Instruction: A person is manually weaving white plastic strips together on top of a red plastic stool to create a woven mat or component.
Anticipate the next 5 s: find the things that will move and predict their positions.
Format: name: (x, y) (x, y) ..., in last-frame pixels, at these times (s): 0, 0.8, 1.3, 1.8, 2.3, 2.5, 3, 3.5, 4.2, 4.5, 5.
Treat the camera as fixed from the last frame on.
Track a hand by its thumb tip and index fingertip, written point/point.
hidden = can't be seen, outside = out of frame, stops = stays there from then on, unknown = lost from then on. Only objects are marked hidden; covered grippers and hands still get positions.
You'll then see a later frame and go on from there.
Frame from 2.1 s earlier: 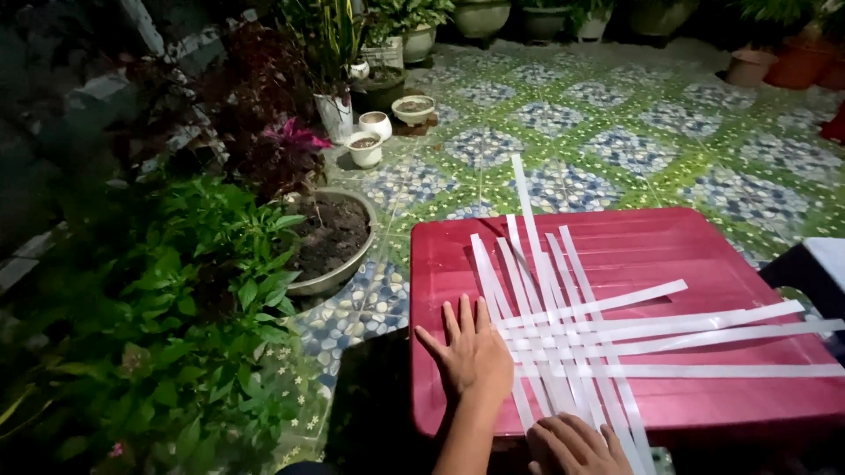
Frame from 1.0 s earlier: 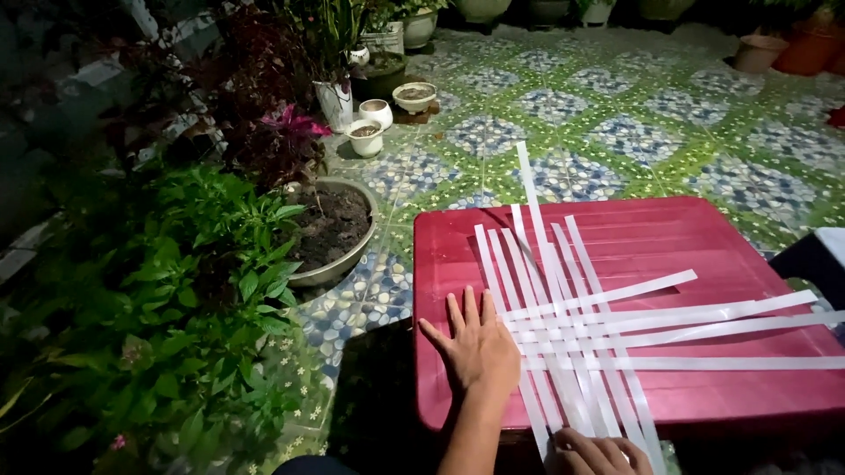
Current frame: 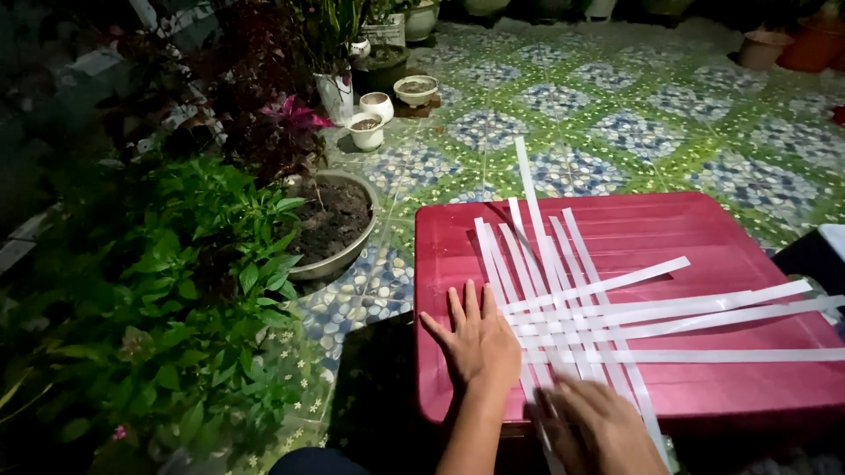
left hand: (502, 317)/(490, 284) (502, 313)/(489, 284) (505, 318)/(487, 284) (497, 324)/(482, 284) (475, 327)/(482, 276) (486, 321)/(487, 278) stops
right hand: (551, 432)/(544, 385) (521, 397)/(523, 350) (525, 398)/(558, 360) (549, 371)/(530, 305) (529, 366)/(510, 296) (515, 366)/(495, 301) (512, 372)/(495, 295) (517, 374)/(495, 296) (528, 372)/(504, 302) (529, 374)/(505, 291) (526, 378)/(511, 291)

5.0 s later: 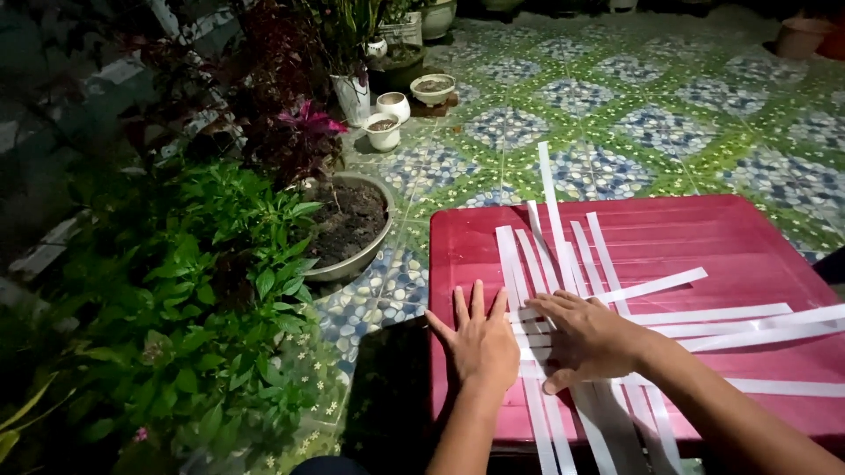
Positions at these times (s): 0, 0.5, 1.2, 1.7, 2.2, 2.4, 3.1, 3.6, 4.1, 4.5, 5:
left hand: (503, 329)/(505, 289) (507, 328)/(504, 290) (507, 343)/(528, 286) (551, 314)/(529, 280) (550, 318)/(537, 285) stops
right hand: (542, 394)/(528, 301) (543, 394)/(547, 331) (580, 393)/(550, 303) (572, 392)/(545, 307) (585, 385)/(552, 290) (589, 389)/(558, 305) (594, 384)/(569, 289) (583, 383)/(565, 290) (616, 372)/(587, 299) (600, 373)/(573, 295) (623, 376)/(607, 294)

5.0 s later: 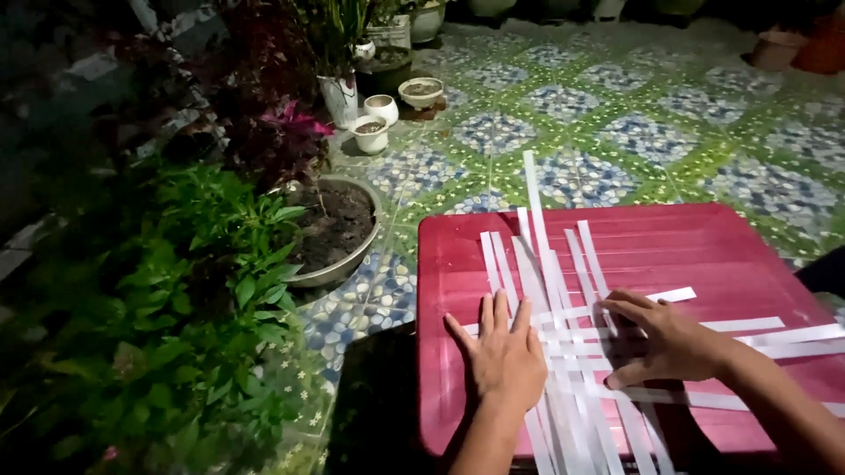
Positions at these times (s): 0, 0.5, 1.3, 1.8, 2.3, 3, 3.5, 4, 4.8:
left hand: (539, 330)/(532, 298) (540, 330)/(531, 296) (539, 330)/(531, 296) (538, 331)/(530, 296) (530, 334)/(528, 309) (528, 342)/(528, 310) (529, 345)/(529, 310) (524, 345)/(528, 309) (521, 344)/(528, 318)
right hand: (617, 386)/(601, 302) (607, 395)/(581, 308) (616, 394)/(596, 301) (612, 409)/(592, 304) (622, 408)/(596, 310) (648, 406)/(598, 312) (656, 399)/(600, 313) (645, 397)/(601, 314) (648, 396)/(606, 310)

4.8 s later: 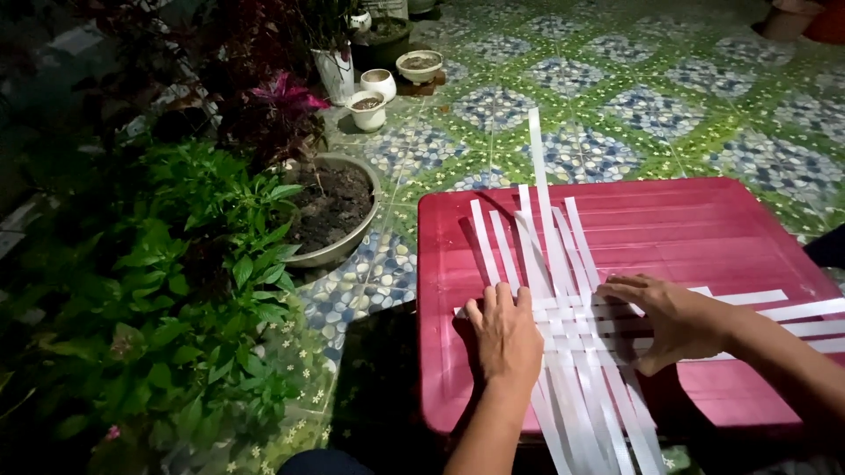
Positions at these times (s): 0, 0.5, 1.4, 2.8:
left hand: (517, 322)/(524, 296) (516, 319)/(526, 298) (516, 311)/(525, 307) (527, 308)/(528, 296)

